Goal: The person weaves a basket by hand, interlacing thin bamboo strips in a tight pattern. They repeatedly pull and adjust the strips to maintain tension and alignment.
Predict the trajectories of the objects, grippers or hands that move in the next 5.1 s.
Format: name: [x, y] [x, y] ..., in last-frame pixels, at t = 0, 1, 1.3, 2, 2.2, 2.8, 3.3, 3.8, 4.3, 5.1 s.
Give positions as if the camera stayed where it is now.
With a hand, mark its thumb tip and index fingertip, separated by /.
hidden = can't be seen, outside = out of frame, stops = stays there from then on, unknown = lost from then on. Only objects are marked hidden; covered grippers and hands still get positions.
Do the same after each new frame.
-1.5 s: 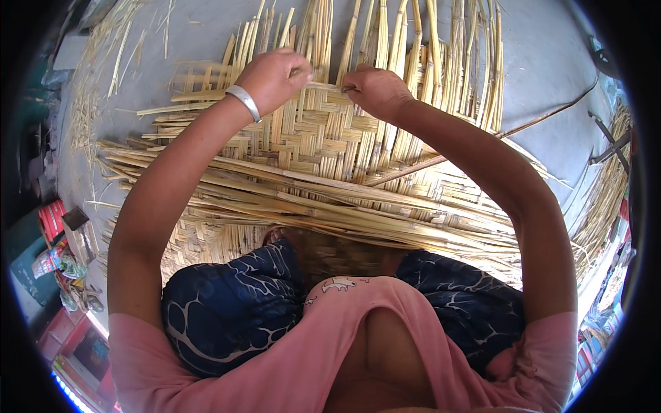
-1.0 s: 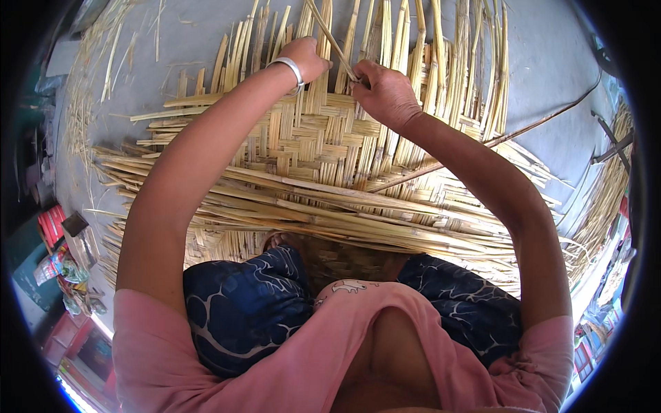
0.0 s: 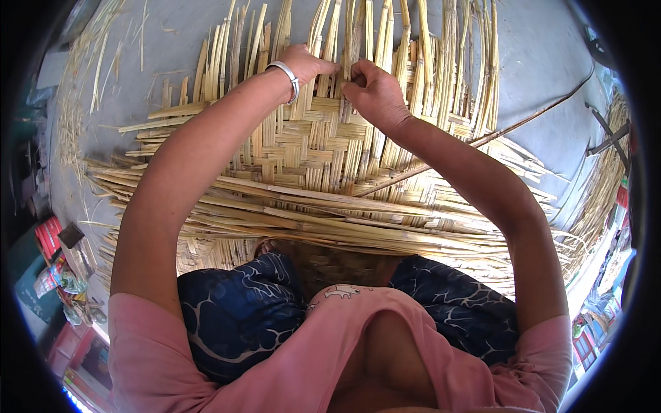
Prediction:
pale flat bamboo strip: [349, 78] [315, 91] [301, 87] [284, 79] [287, 77] [292, 73] [280, 81] [280, 90] [322, 84] [322, 84]
long brownish bamboo strip: [477, 142] [477, 142] [477, 142] [477, 142] [477, 142] [477, 142] [477, 142] [477, 142] [477, 142] [417, 165]
left hand: [335, 67]/[317, 58] [256, 91]/[257, 84] [219, 84]/[220, 78] [231, 54]/[241, 56] [259, 55]/[263, 55] [265, 58]/[266, 56] [237, 69]/[240, 60] [232, 93]/[233, 89] [215, 114]/[215, 100] [347, 156]/[337, 151]
right hand: [347, 86]/[351, 79] [354, 99]/[343, 92] [341, 100]/[330, 94] [279, 85]/[285, 84] [281, 84]/[287, 82] [284, 83]/[288, 77] [282, 85]/[283, 81] [302, 96]/[283, 87] [428, 173]/[423, 148] [422, 173]/[427, 159]

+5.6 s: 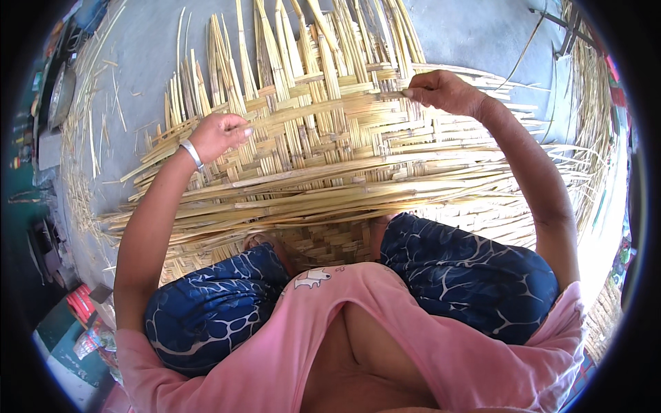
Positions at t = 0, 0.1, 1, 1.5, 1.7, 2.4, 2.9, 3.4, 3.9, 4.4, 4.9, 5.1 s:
long brownish bamboo strip: [382, 96] [386, 90] [396, 57] [371, 104] [337, 185] outside [439, 22] [423, 29] [374, 25] [369, 19] stops
left hand: [253, 130]/[249, 132] [250, 121]/[244, 124] [162, 133]/[160, 133] [138, 161]/[138, 158] [125, 164]/[125, 165] [184, 114]/[185, 105] [189, 84]/[181, 67] [295, 50]/[283, 47] [287, 7]/[305, 23] [333, 9]/[327, 11] [341, 17]/[337, 18] [341, 22]/[338, 21]
right hand: [404, 94]/[411, 99] [408, 88]/[414, 92] [442, 62]/[454, 59] [451, 105]/[460, 99] [482, 187]/[485, 170] [452, 63]/[446, 56] [449, 38]/[451, 43] [421, 38]/[418, 38] [367, 23]/[367, 22] [365, 24]/[364, 24] [369, 17]/[365, 19] [369, 16]/[365, 20]

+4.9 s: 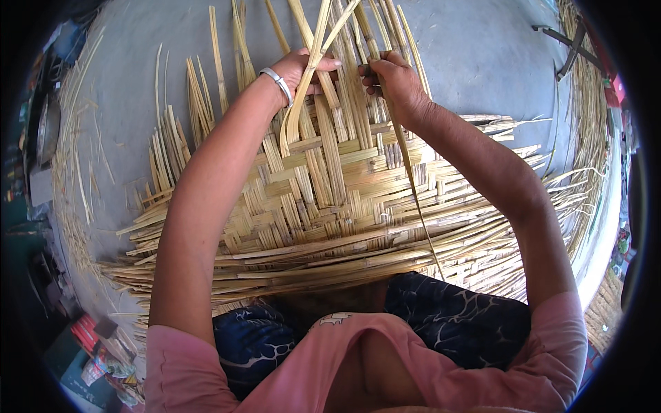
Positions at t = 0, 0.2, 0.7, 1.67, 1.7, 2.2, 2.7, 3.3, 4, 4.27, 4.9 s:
long brownish bamboo strip: [376, 57] [377, 59] [382, 60] [352, 112] [349, 113] [348, 110] [337, 114] [337, 125] [269, 144] [272, 133] [279, 130]
left hand: [340, 61]/[334, 59] [340, 68]/[335, 63] [340, 67]/[333, 61] [257, 141]/[263, 132] [258, 141]/[262, 134] [279, 126]/[271, 129] [278, 129]/[260, 135] [278, 139]/[260, 146] [219, 144]/[218, 142] [227, 124]/[226, 117] [259, 113]/[249, 108]
right hand: [372, 61]/[367, 61] [372, 60]/[367, 63] [375, 64]/[373, 60] [392, 99]/[395, 101] [393, 99]/[396, 101] [438, 93]/[446, 99] [378, 101]/[384, 99] [369, 114]/[374, 110] [261, 146]/[264, 138] [263, 138]/[270, 133] [265, 135]/[274, 130]

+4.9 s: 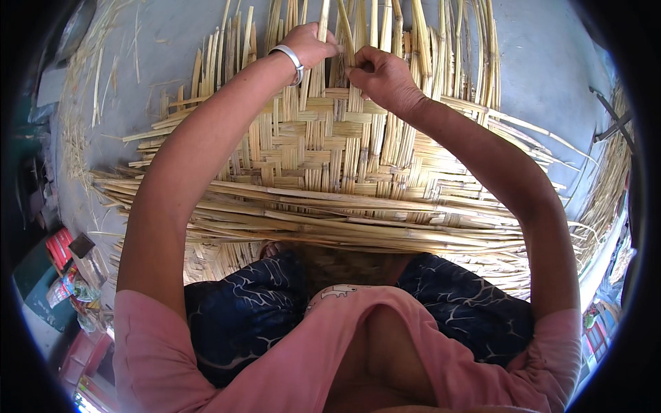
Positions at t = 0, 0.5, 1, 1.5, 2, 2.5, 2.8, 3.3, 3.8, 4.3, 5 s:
long brownish bamboo strip: [362, 74] [359, 74] [357, 73] [349, 74] [337, 88] [300, 87] [298, 75] stops
left hand: [343, 51]/[330, 44] [339, 46]/[326, 39] [335, 42]/[310, 35] [293, 35]/[299, 29] [274, 84]/[276, 78] [219, 96]/[224, 86] [246, 72]/[247, 66] [261, 68]/[250, 72] [257, 68]/[246, 73] [247, 70]/[242, 74] [247, 75]/[236, 74]
right hand: [347, 74]/[355, 72] [350, 72]/[356, 74] [347, 71]/[352, 70] [342, 74]/[341, 68] [361, 96]/[347, 87] [283, 90]/[278, 78] [283, 79]/[291, 77] [284, 80]/[297, 79] [290, 80]/[300, 80] stops

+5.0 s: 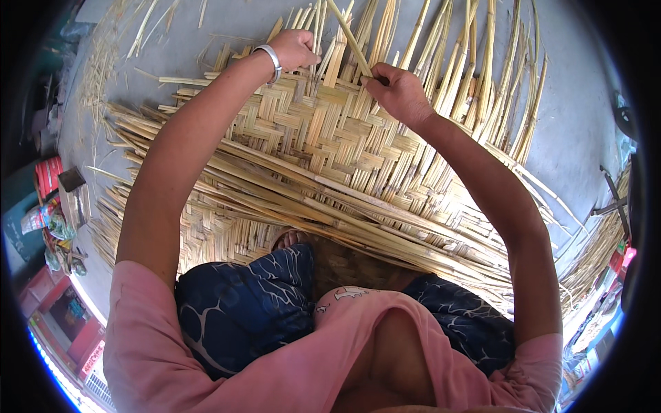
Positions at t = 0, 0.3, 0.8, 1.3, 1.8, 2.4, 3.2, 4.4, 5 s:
left hand: [319, 60]/[309, 56] [311, 56]/[300, 52] [314, 65]/[302, 63] [298, 137]/[286, 131] [300, 137]/[288, 130] [309, 73]/[306, 62] [319, 57]/[312, 53] [312, 60]/[302, 55] [324, 64]/[330, 55]
right hand: [367, 83]/[373, 86] [366, 82]/[372, 85] [363, 82]/[370, 82] [360, 79]/[366, 78] [360, 77]/[367, 78] [362, 76]/[368, 75] [364, 79]/[370, 80] [364, 79]/[368, 78] [367, 73]/[373, 65]

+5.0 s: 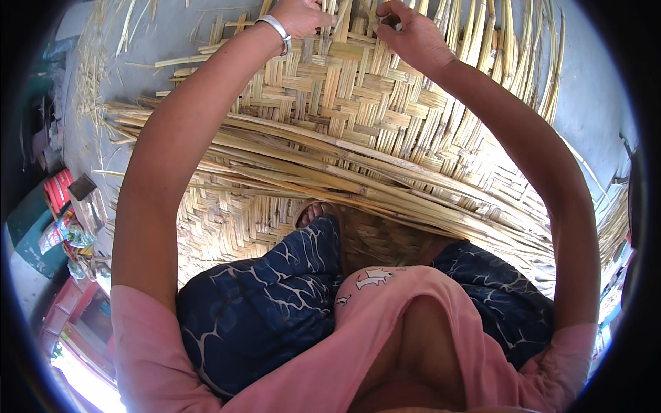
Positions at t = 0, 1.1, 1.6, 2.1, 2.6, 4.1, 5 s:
long brownish bamboo strip: [382, 29] [350, 28] [346, 34] [346, 35] [344, 37] [341, 38] [338, 36]
left hand: [331, 21]/[336, 12] [319, 15]/[319, 8] [326, 11]/[318, 8] [317, 100]/[302, 94] [315, 101]/[303, 93] [316, 102]/[304, 95] [311, 98]/[295, 88]
right hand: [380, 26]/[385, 18] [327, 28]/[328, 36] [336, 26]/[337, 29] [336, 27]/[335, 30] [332, 31]/[333, 34] stops

